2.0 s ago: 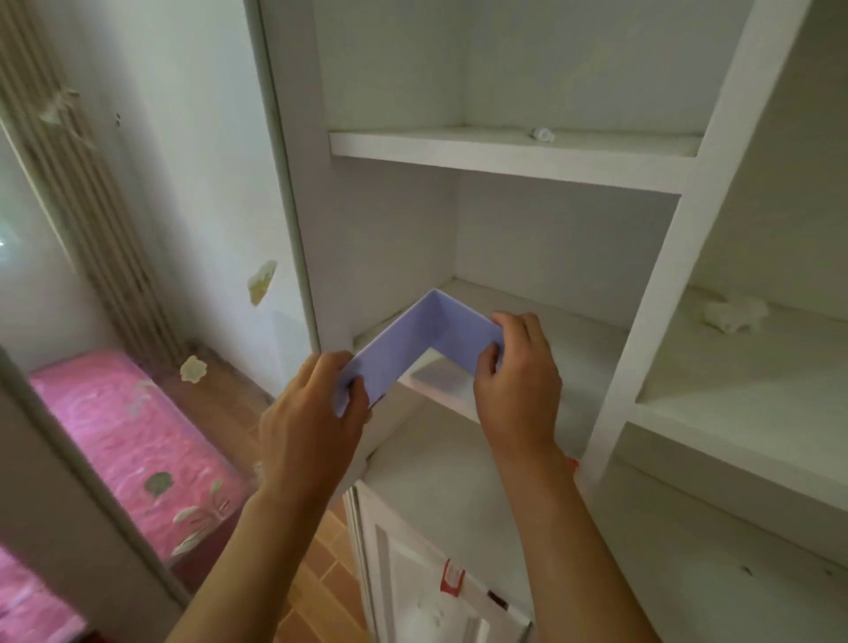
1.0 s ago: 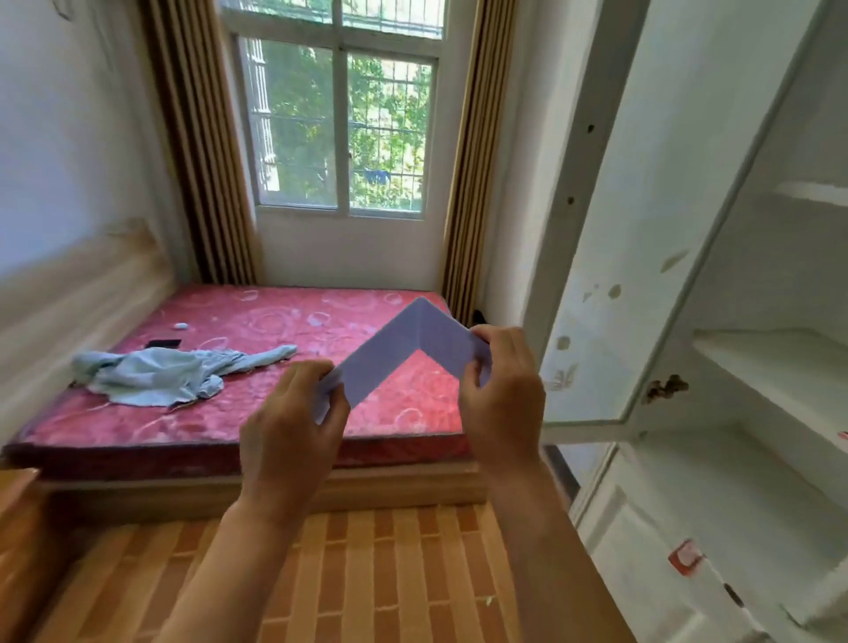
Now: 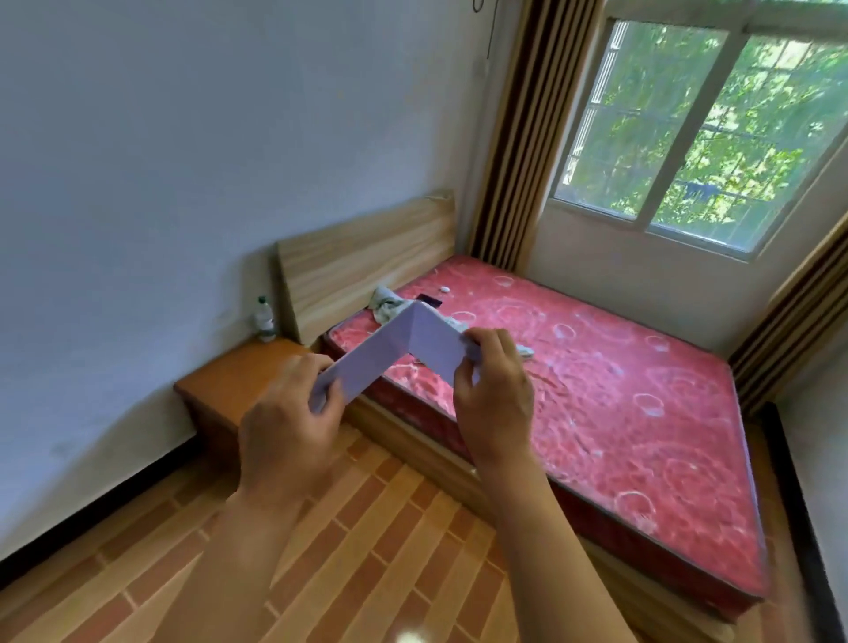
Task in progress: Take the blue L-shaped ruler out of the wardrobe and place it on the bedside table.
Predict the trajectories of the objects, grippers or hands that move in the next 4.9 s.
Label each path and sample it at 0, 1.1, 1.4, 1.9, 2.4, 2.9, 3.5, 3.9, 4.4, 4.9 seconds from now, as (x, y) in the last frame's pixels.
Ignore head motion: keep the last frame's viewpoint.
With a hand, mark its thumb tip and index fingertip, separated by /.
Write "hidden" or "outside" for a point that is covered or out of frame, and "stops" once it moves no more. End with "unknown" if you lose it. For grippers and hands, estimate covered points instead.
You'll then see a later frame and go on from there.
blue L-shaped ruler: (404, 331) (256, 281) (199, 255) (190, 240) (215, 236) (211, 261) (209, 300) (212, 316) (214, 323) (213, 326)
left hand: (339, 379)/(332, 372) (213, 326)/(216, 309) (162, 299)/(164, 284) (162, 280)/(163, 268) (185, 271)/(186, 261) (186, 297)/(185, 288) (184, 333)/(183, 327) (186, 347)/(186, 342) (187, 352)/(187, 348) (186, 356)/(186, 351)
right hand: (472, 361)/(468, 336) (305, 306)/(299, 290) (252, 283)/(248, 269) (238, 266)/(236, 256) (248, 261)/(245, 253) (244, 285)/(238, 282) (238, 322)/(235, 322) (238, 338)/(235, 336) stops

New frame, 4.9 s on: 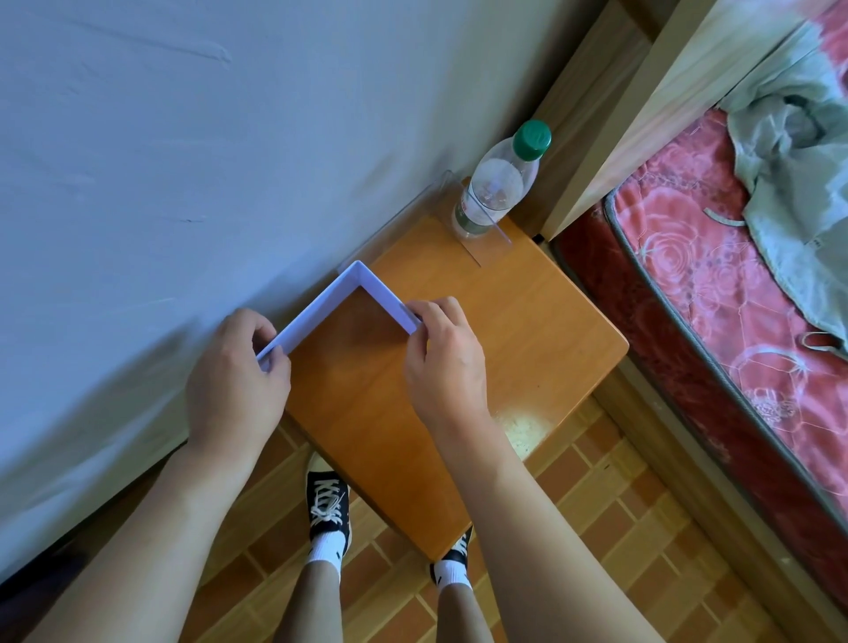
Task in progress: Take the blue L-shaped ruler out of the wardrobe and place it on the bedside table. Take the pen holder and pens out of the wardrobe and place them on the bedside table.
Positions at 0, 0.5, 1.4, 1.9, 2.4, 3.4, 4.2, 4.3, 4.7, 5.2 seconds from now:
blue L-shaped ruler: (350, 280) (345, 282) (349, 283) (362, 323) (362, 323) (362, 323) hidden hidden hidden hidden
left hand: (269, 351)/(269, 346) (331, 303)/(323, 268) (336, 303)/(327, 265) (293, 299)/(295, 268) (426, 386)/(408, 336) unknown
right hand: (424, 324)/(410, 304) (418, 323)/(407, 304) (420, 325)/(414, 300) (453, 349)/(451, 315) (553, 413)/(552, 355) unknown

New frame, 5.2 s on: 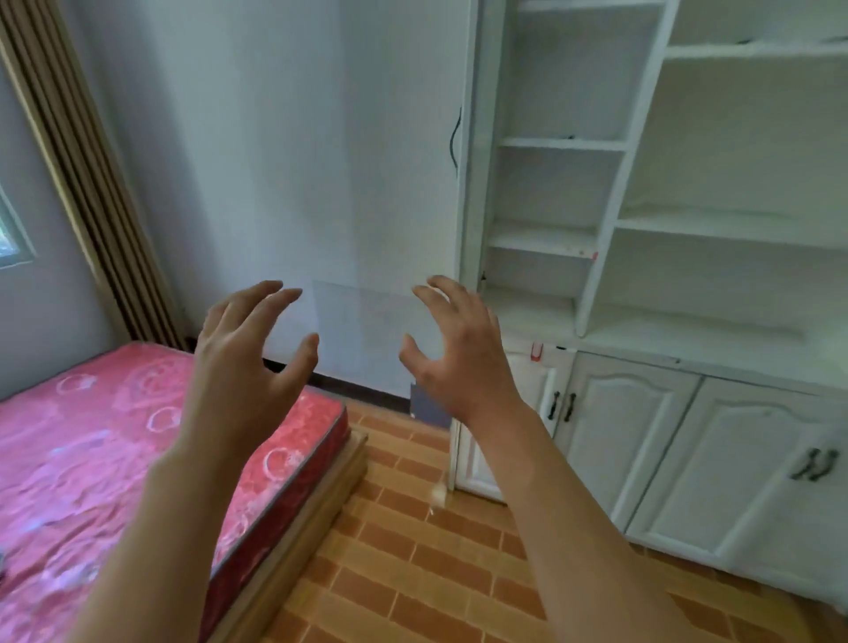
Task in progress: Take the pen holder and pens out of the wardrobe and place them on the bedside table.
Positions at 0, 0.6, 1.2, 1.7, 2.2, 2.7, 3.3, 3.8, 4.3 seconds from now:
left hand: (311, 338)/(296, 295) (421, 217)/(419, 184) (554, 195)/(552, 168) (617, 177)/(609, 152) (591, 148)/(585, 128) (569, 147)/(565, 128) (567, 138)/(563, 126) (565, 142)/(562, 135) (569, 137)/(565, 124)
right hand: (406, 337)/(417, 293) (480, 229)/(495, 198) (603, 207)/(617, 178) (663, 185)/(671, 157) (618, 157)/(625, 132) (592, 145)/(596, 124) (574, 139)/(576, 124) (573, 141)/(573, 143) (590, 132)/(582, 128)

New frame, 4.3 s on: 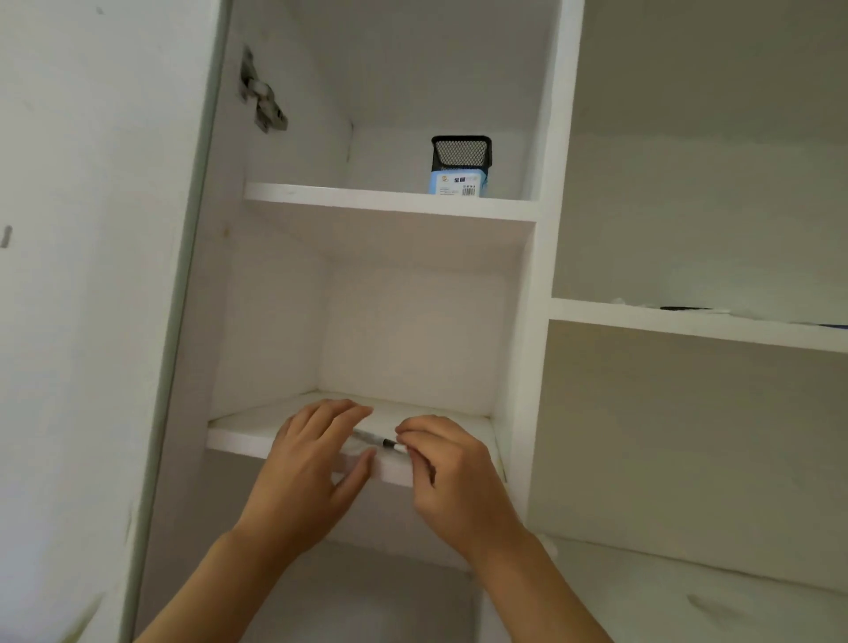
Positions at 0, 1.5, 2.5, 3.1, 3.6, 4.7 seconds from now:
pen with translucent cap: (387, 443) (393, 416) (419, 174) (390, 161) (386, 159) (382, 158)
black mesh pen holder with blue label: (460, 168) (460, 168) (460, 168) (451, 171) (448, 171) (439, 175)
left hand: (369, 449)/(367, 413) (376, 416)/(383, 407) (403, 174)/(404, 165) (376, 170)/(382, 159) (371, 167)/(376, 155) (368, 169)/(374, 157)
right hand: (417, 441)/(399, 429) (419, 418)/(414, 414) (471, 164)/(458, 153) (442, 172)/(455, 135) (422, 187)/(445, 123) (425, 187)/(453, 161)

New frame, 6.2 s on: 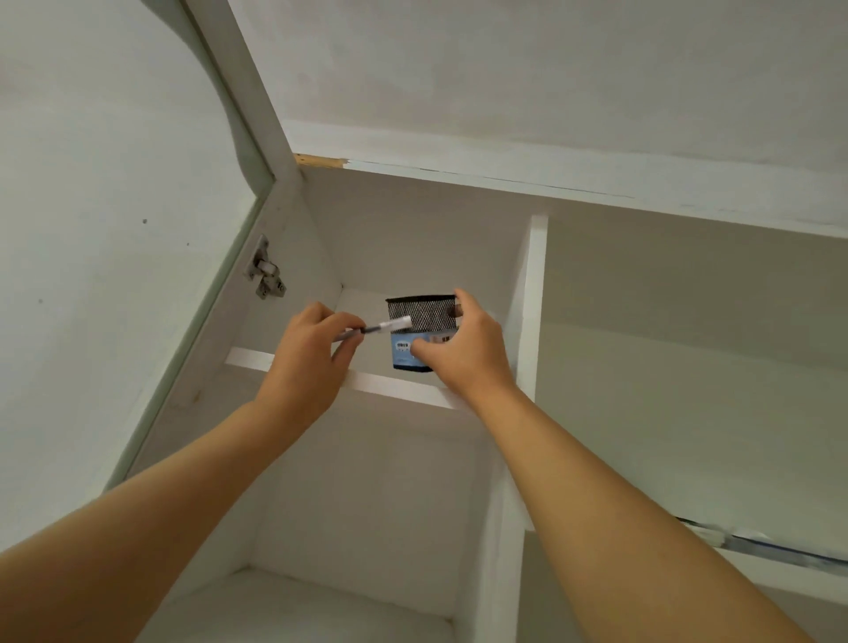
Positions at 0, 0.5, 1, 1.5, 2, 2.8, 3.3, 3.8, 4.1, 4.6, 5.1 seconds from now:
pen with translucent cap: (367, 330) (344, 320) (302, 390) (321, 615) outside hidden hidden hidden hidden hidden hidden
black mesh pen holder with blue label: (423, 331) (414, 307) (388, 384) (402, 601) outside hidden hidden hidden hidden hidden hidden
left hand: (353, 337)/(359, 329) (326, 331)/(337, 318) (279, 403)/(289, 384) outside/(295, 599) outside unknown
right hand: (414, 346)/(439, 315) (414, 318)/(464, 258) (392, 405)/(448, 325) outside/(460, 513) outside unknown

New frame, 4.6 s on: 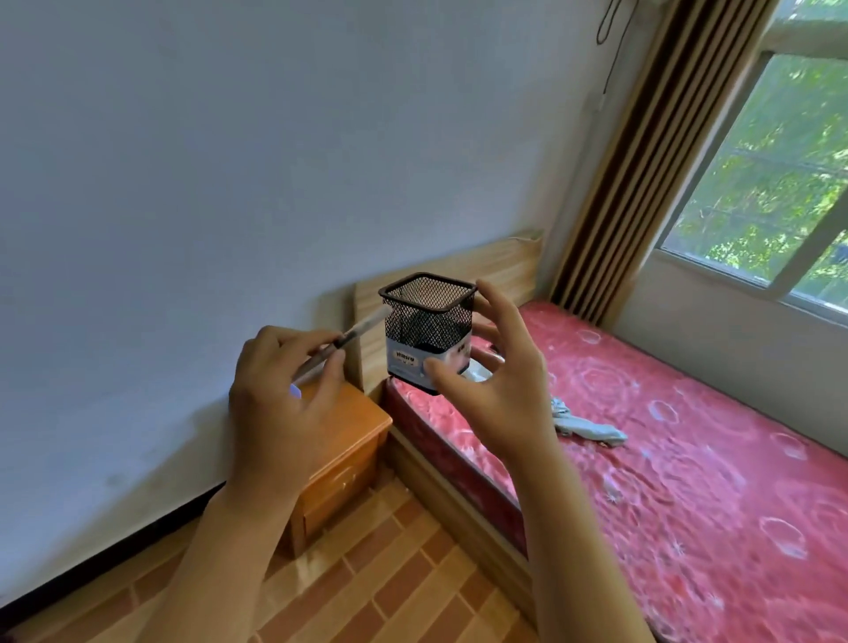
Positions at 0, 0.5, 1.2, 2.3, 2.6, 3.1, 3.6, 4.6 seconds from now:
pen with translucent cap: (342, 341) (364, 310) (224, 245) (264, 230) (290, 245) (299, 289) (301, 329) (294, 375)
black mesh pen holder with blue label: (428, 333) (430, 305) (285, 239) (306, 227) (327, 244) (330, 292) (321, 328) (311, 377)
left hand: (335, 358)/(329, 339) (364, 321)/(351, 310) (219, 252)/(216, 246) (260, 234)/(259, 229) (285, 248)/(286, 243) (294, 292)/(296, 289) (297, 330)/(300, 328) (287, 372)/(291, 371)
right hand: (435, 361)/(474, 284) (437, 329)/(465, 270) (288, 257)/(313, 206) (307, 238)/(327, 207) (329, 253)/(345, 228) (331, 298)/(347, 280) (318, 335)/(338, 320) (311, 388)/(327, 374)

